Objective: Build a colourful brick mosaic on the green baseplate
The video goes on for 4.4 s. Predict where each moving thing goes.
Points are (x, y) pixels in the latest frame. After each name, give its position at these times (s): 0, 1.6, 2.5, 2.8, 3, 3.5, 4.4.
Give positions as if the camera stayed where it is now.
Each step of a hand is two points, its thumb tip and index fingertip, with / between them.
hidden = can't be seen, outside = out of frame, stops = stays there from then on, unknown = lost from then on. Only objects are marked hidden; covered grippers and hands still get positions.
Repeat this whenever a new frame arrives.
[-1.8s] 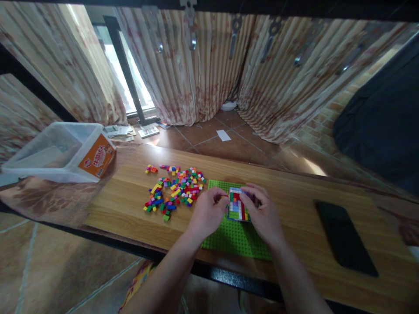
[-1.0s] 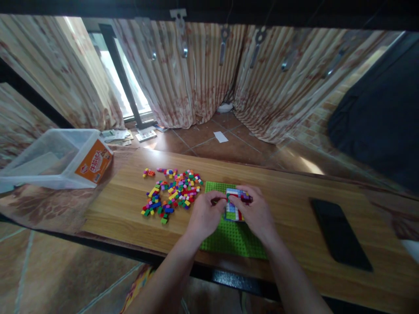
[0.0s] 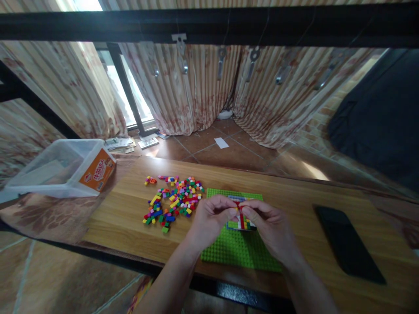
left hand: (241, 210)/(237, 210) (224, 210)/(231, 208) (225, 211)/(232, 212) (225, 211)/(232, 212) (225, 211)/(232, 212) (223, 211)/(232, 212) (222, 209)/(230, 209)
right hand: (242, 208)/(238, 209) (252, 211)/(248, 204) (239, 208)/(235, 209) (240, 210)/(238, 209) (240, 209)/(239, 209) (243, 203)/(246, 196) (236, 205)/(239, 196)

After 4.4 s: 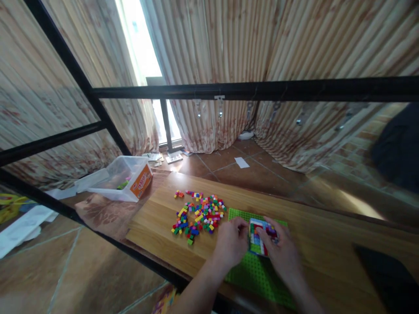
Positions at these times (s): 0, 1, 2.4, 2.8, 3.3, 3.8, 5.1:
left hand: (244, 229)/(252, 231) (268, 227)/(266, 233) (250, 228)/(255, 226) (255, 229)/(253, 225) (256, 229)/(252, 222) (233, 214)/(236, 213) (270, 229)/(267, 226)
right hand: (259, 227)/(262, 218) (260, 232)/(255, 230) (265, 232)/(264, 224) (264, 229)/(263, 222) (263, 229)/(263, 223) (273, 226)/(271, 221) (269, 231)/(265, 225)

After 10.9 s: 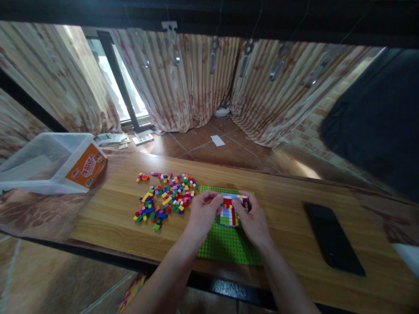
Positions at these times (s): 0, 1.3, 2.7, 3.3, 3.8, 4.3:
left hand: (227, 195)/(223, 200) (226, 199)/(225, 199) (221, 203)/(224, 199) stops
right hand: (234, 200)/(237, 193) (242, 204)/(241, 201) (239, 205)/(240, 198) (234, 202)/(236, 195) stops

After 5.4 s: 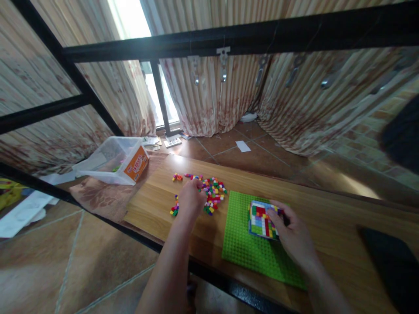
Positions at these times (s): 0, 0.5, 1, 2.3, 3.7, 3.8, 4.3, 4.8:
small yellow brick: hidden hidden (226, 193) (283, 213) (279, 214) (279, 214) hidden hidden
left hand: (202, 191)/(205, 188) (194, 196)/(199, 195) (232, 193)/(231, 190) (258, 205)/(256, 204) (255, 206)/(255, 206) stops
right hand: (270, 210)/(268, 203) (269, 210)/(269, 204) (274, 208)/(272, 201) (284, 216)/(279, 213) (280, 217)/(279, 216) (280, 217)/(279, 216) (289, 210)/(283, 213) (280, 206)/(275, 206)

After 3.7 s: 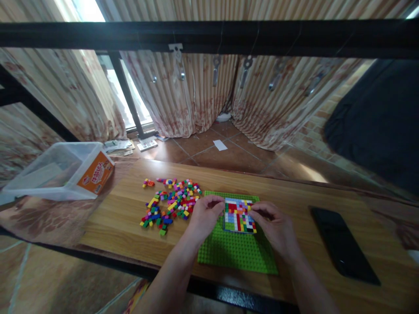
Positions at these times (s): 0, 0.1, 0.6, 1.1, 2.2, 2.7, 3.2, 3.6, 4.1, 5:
left hand: (226, 205)/(227, 204) (226, 205)/(227, 204) (225, 205)/(226, 204) (225, 206)/(228, 206) (207, 202)/(211, 199) (165, 188)/(168, 184) (170, 181)/(165, 175) (174, 190)/(176, 188) (163, 194)/(170, 188) (182, 195)/(183, 196)
right hand: (250, 212)/(250, 211) (250, 212)/(249, 211) (257, 204)/(253, 206) (249, 201)/(246, 201) (250, 203)/(247, 203) (254, 203)/(250, 205) (254, 202)/(249, 204) (252, 203)/(249, 203) (250, 204)/(248, 202) (256, 202)/(253, 197)

